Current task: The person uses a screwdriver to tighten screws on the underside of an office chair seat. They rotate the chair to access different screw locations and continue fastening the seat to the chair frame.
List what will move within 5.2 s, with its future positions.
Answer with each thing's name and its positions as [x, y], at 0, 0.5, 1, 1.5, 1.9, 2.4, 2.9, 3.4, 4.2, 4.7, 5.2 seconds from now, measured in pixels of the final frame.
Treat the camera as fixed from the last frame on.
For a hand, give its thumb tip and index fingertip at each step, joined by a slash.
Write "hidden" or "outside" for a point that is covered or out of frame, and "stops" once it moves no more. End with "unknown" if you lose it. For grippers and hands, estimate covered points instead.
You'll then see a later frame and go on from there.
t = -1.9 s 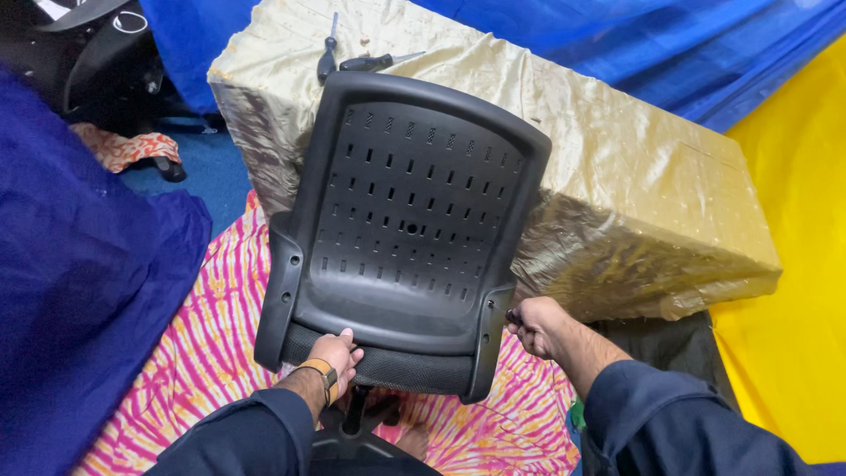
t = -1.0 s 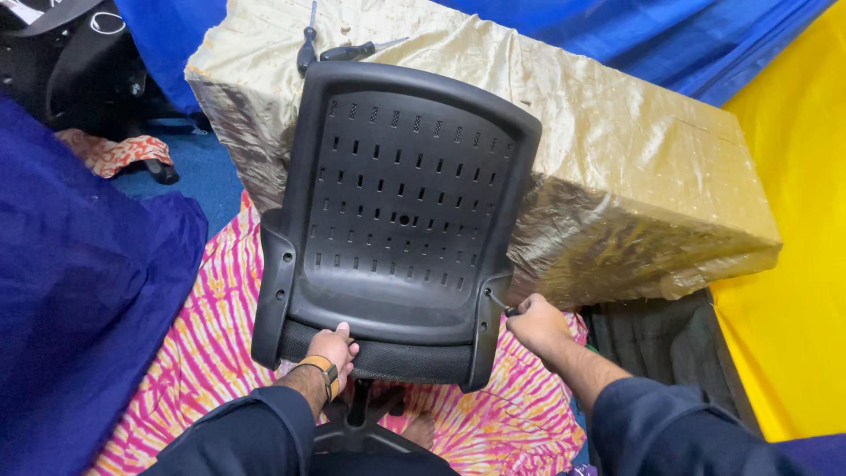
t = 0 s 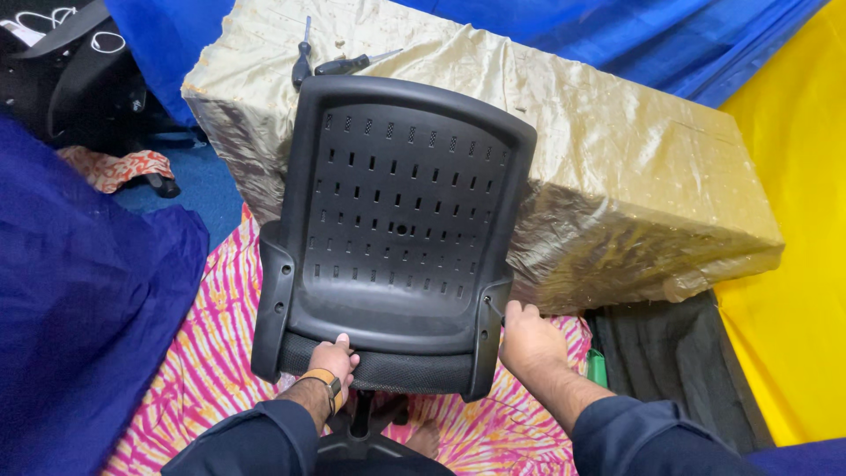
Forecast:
red-handled screwdriver: [502, 313] [512, 316] [508, 314] [514, 309] [502, 310] [512, 307] [521, 307] [507, 301] [514, 308] [505, 314] [516, 325]
right hand: [511, 338]/[517, 319] [513, 316]/[509, 322] [527, 323]/[524, 316] [511, 309]/[514, 312] [515, 316]/[520, 312] [524, 314]/[523, 299] [524, 303]/[520, 309] [514, 306]/[517, 304] [508, 307]/[506, 311] [519, 322]/[522, 317] [514, 337]/[520, 330]

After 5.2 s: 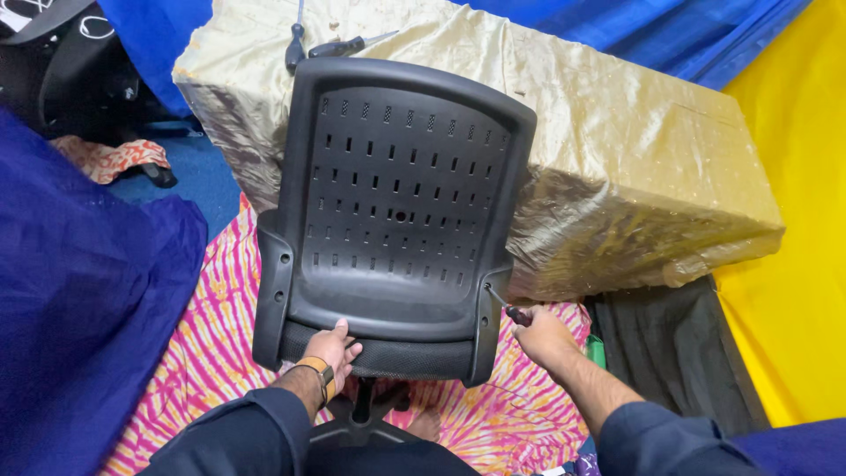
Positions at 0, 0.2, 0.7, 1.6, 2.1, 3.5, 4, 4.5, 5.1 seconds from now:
red-handled screwdriver: [514, 312] [523, 308] [575, 136] [561, 138] stops
black-handled flathead screwdriver: [296, 40] [296, 40] [296, 40] [296, 40] [296, 40] [289, 25] [274, 28] [281, 44] [443, 270]
left hand: [344, 321]/[355, 333] [345, 321]/[356, 331] [345, 324]/[347, 336] [343, 330]/[349, 340] [336, 325]/[331, 343] [323, 56]/[314, 60] [283, 45]/[265, 58] [253, 66]/[253, 56] [406, 320]/[397, 311]
right hand: [512, 324]/[519, 317] [528, 319]/[528, 328] [577, 158]/[584, 149] [479, 381]/[486, 357] [459, 380]/[462, 362] [436, 396]/[441, 378] [443, 393]/[445, 382] [437, 374]/[438, 364] [409, 297]/[402, 300]

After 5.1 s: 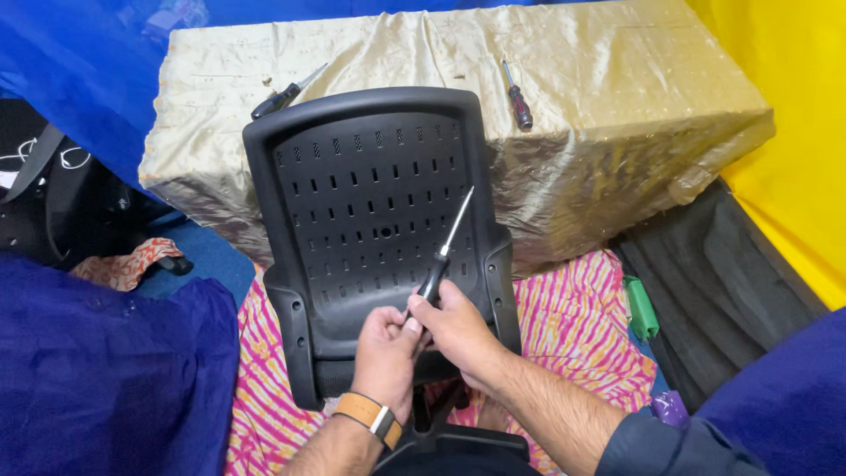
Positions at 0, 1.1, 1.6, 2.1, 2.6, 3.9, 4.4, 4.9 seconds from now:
black-handled flathead screwdriver: [440, 259] [523, 283] [522, 273] [529, 263] [510, 263] [522, 269] [513, 267] [523, 274]
left hand: [421, 316]/[410, 310] [384, 307]/[387, 334] [392, 315]/[396, 327] [399, 318]/[402, 330] stops
right hand: [413, 295]/[411, 299] [535, 289]/[538, 302] [535, 282]/[541, 275] [531, 263]/[539, 271] [524, 271]/[528, 268] [539, 277]/[547, 274] [531, 277]/[536, 276] [534, 280]/[538, 289]

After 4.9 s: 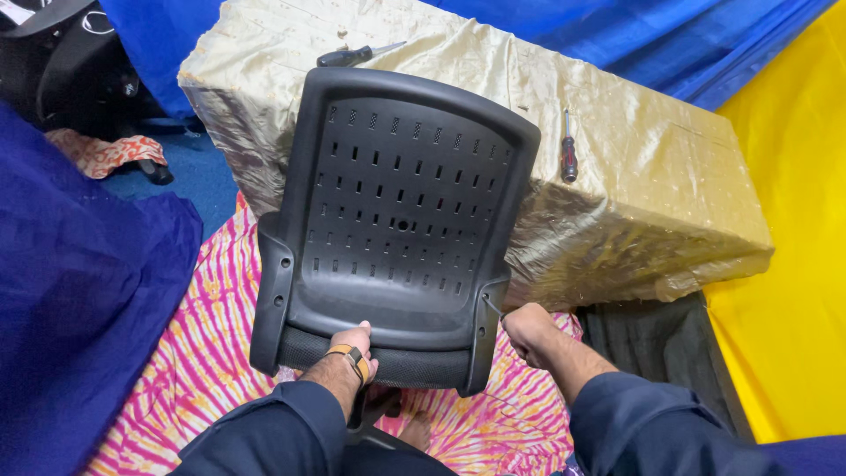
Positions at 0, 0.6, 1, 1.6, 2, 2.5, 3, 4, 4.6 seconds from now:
black-handled flathead screwdriver: [501, 316] [503, 311] [494, 312] [495, 311] [498, 312] [497, 314] [493, 311] [482, 339] [408, 325]
left hand: [366, 321]/[362, 333] [364, 322]/[363, 333] [365, 321]/[361, 333] [364, 319]/[360, 333] [365, 319]/[360, 333] [365, 319]/[359, 334] [363, 320]/[358, 334] [349, 338]/[354, 348] [340, 325]/[343, 331]
right hand: [508, 325]/[510, 335] [517, 326]/[518, 327] [503, 321]/[505, 321] [504, 321]/[514, 324] [508, 323]/[512, 329] [505, 327]/[503, 340] [505, 328]/[507, 330] [482, 350]/[480, 372] [411, 345]/[411, 348]

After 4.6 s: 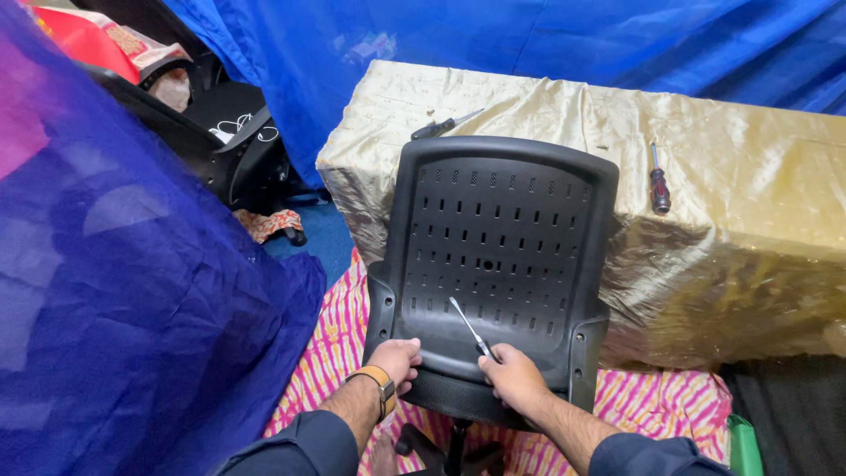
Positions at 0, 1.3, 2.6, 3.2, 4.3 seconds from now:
black-handled flathead screwdriver: [478, 341] [426, 344] [420, 317] [458, 340] [509, 362]
small metal screw: [430, 111] [430, 111] hidden [507, 345] hidden
left hand: [417, 339]/[421, 347] [419, 358]/[418, 353] [421, 325]/[422, 329] [465, 349]/[469, 360] [509, 351]/[529, 362]
right hand: [481, 359]/[483, 365] [448, 114]/[447, 109] [422, 88]/[420, 89] [513, 333]/[507, 338] [517, 387]/[510, 406]

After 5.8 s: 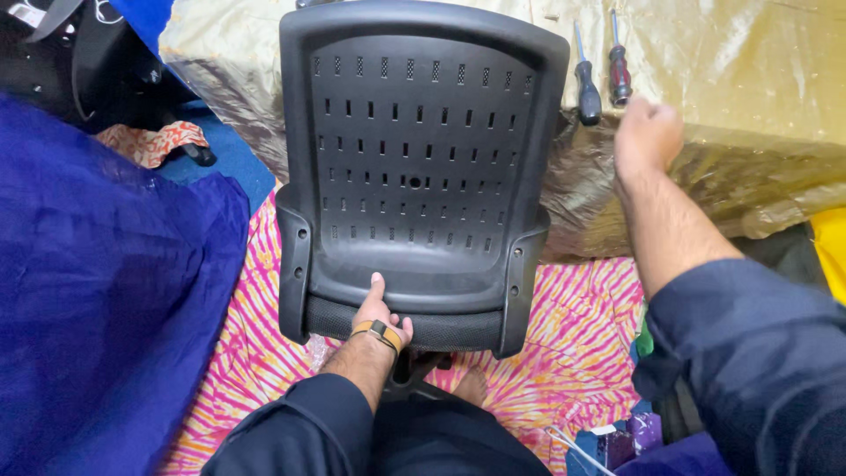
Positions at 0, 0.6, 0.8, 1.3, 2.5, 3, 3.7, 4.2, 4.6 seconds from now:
small metal screw: hidden [538, 302] [538, 305] [525, 299] [521, 289] [518, 291] [521, 291] hidden hidden
left hand: [372, 274]/[380, 295] [381, 287]/[384, 297] [382, 281]/[389, 288] [391, 283]/[393, 290] stops
right hand: [628, 108]/[628, 124] [548, 301]/[544, 306] [545, 301]/[541, 310] [534, 301]/[528, 291] [519, 293]/[520, 289] [518, 292]/[519, 288] [521, 291]/[526, 293] [598, 170]/[606, 175] [588, 105]/[626, 89]

